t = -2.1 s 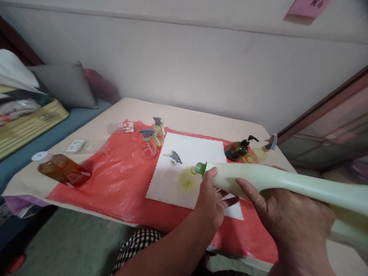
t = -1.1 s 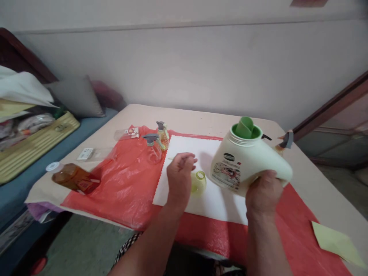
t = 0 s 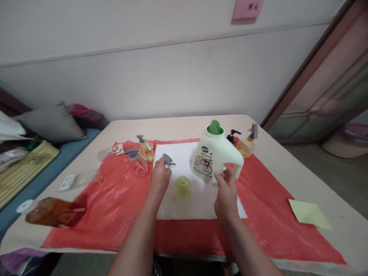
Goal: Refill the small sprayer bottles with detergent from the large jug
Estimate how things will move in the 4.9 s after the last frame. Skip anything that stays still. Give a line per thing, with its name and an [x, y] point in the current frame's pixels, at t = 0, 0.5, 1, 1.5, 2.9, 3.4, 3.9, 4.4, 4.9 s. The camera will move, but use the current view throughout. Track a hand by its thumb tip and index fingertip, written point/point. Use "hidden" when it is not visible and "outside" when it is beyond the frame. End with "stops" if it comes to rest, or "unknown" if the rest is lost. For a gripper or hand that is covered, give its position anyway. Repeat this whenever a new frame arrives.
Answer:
yellow translucent sprayer bottle: [182, 188] [182, 188] [185, 188] [183, 185] [178, 192] [182, 198] [182, 203] [180, 197] [266, 169]
grey and green trigger spray head: [167, 160] [144, 150] [175, 165] [171, 162] [166, 152] [165, 152] [162, 159] [167, 162] [332, 137]
left hand: [167, 169]/[168, 162] [158, 158]/[138, 149] [183, 173]/[166, 157] [179, 169]/[165, 155] [167, 159]/[164, 159] [166, 159]/[171, 159] [170, 164]/[168, 164] [179, 164]/[172, 163] [174, 160]/[174, 160]
right hand: [216, 171]/[225, 167] [206, 184]/[210, 176] [188, 199]/[189, 176] [180, 196]/[188, 175] [174, 199]/[181, 181] [189, 190]/[177, 189] [189, 196]/[174, 191] [174, 223]/[179, 177] [260, 167]/[269, 154]

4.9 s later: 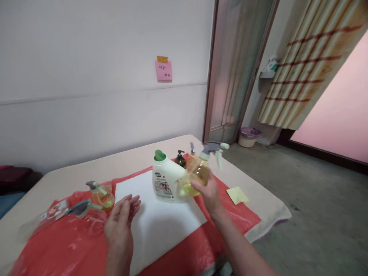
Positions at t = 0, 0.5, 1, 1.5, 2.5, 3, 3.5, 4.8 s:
yellow translucent sprayer bottle: [195, 178] [202, 168] [198, 169] stops
grey and green trigger spray head: [212, 150] [205, 155] stops
pink translucent sprayer bottle: [94, 222] [94, 222] [94, 222] [93, 223] [136, 236] [139, 237] [138, 242] [142, 222]
grey and green trigger spray head: [81, 208] [81, 208] [81, 208] [80, 212] [108, 212] [117, 210] [121, 215] [119, 215]
left hand: [128, 198]/[130, 196] [138, 195]/[138, 195] [107, 206]/[109, 204] [93, 212]/[85, 214] [118, 208]/[120, 212] [128, 208]/[130, 213] [130, 210]/[133, 220] [126, 215]/[121, 215]
right hand: [189, 178]/[196, 166] [200, 163]/[203, 162] [184, 188]/[191, 175] [140, 230]/[145, 223] [136, 261]/[136, 220] [138, 252]/[136, 221] [140, 252]/[130, 228] [144, 226]/[147, 210]

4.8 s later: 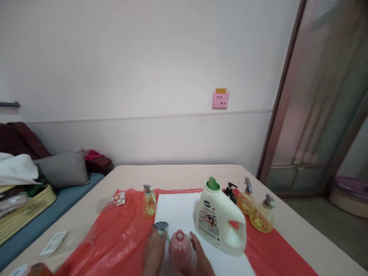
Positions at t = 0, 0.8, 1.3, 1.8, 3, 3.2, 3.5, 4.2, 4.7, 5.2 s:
large pale green detergent jug: [219, 219] [217, 213] [242, 230] [262, 251] [253, 248] [253, 248] [251, 248] [249, 247] stops
left hand: [167, 231]/[163, 228] [181, 226]/[179, 223] [224, 245]/[205, 226] [207, 228]/[209, 227] [195, 230]/[204, 227] [195, 229]/[203, 227] stops
right hand: [186, 256]/[187, 238] [210, 222]/[222, 211] [228, 238]/[238, 226] [241, 254]/[236, 219] [231, 250]/[220, 220] [233, 250]/[220, 219] [229, 249]/[217, 218] [229, 248]/[215, 217] [230, 248]/[214, 220] [231, 249]/[215, 220]

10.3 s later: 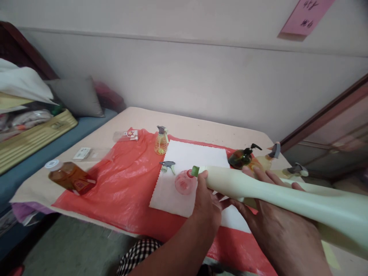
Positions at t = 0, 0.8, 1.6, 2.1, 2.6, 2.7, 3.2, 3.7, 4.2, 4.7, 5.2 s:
right hand: [239, 193]/[244, 168] [239, 193]/[244, 168] [231, 194]/[247, 164] [232, 199]/[248, 165] [232, 198]/[247, 166] [231, 197]/[247, 165] [231, 196]/[246, 166] [230, 197]/[246, 166] stops

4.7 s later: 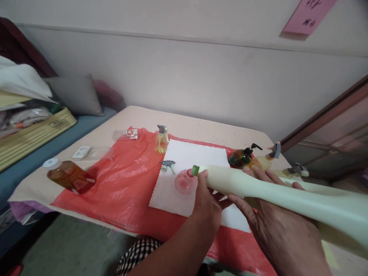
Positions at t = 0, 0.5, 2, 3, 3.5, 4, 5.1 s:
large pale green detergent jug: [270, 195] [271, 196] [272, 196] [269, 190] [239, 163] [228, 162] [232, 161]
grey and green trigger spray head: [168, 164] [168, 164] [168, 164] [168, 164] [168, 164] [171, 163] [170, 141]
left hand: [206, 170]/[217, 170] [206, 170]/[218, 170] [205, 170]/[216, 170] [210, 168]/[214, 168] [196, 156]/[196, 158] [170, 161]/[171, 160] [175, 147]/[163, 137]
right hand: [232, 199]/[249, 165] [233, 198]/[248, 165] [231, 197]/[250, 164] [248, 196]/[248, 172] [262, 176]/[250, 161] [240, 172]/[232, 168] [180, 189]/[193, 169]

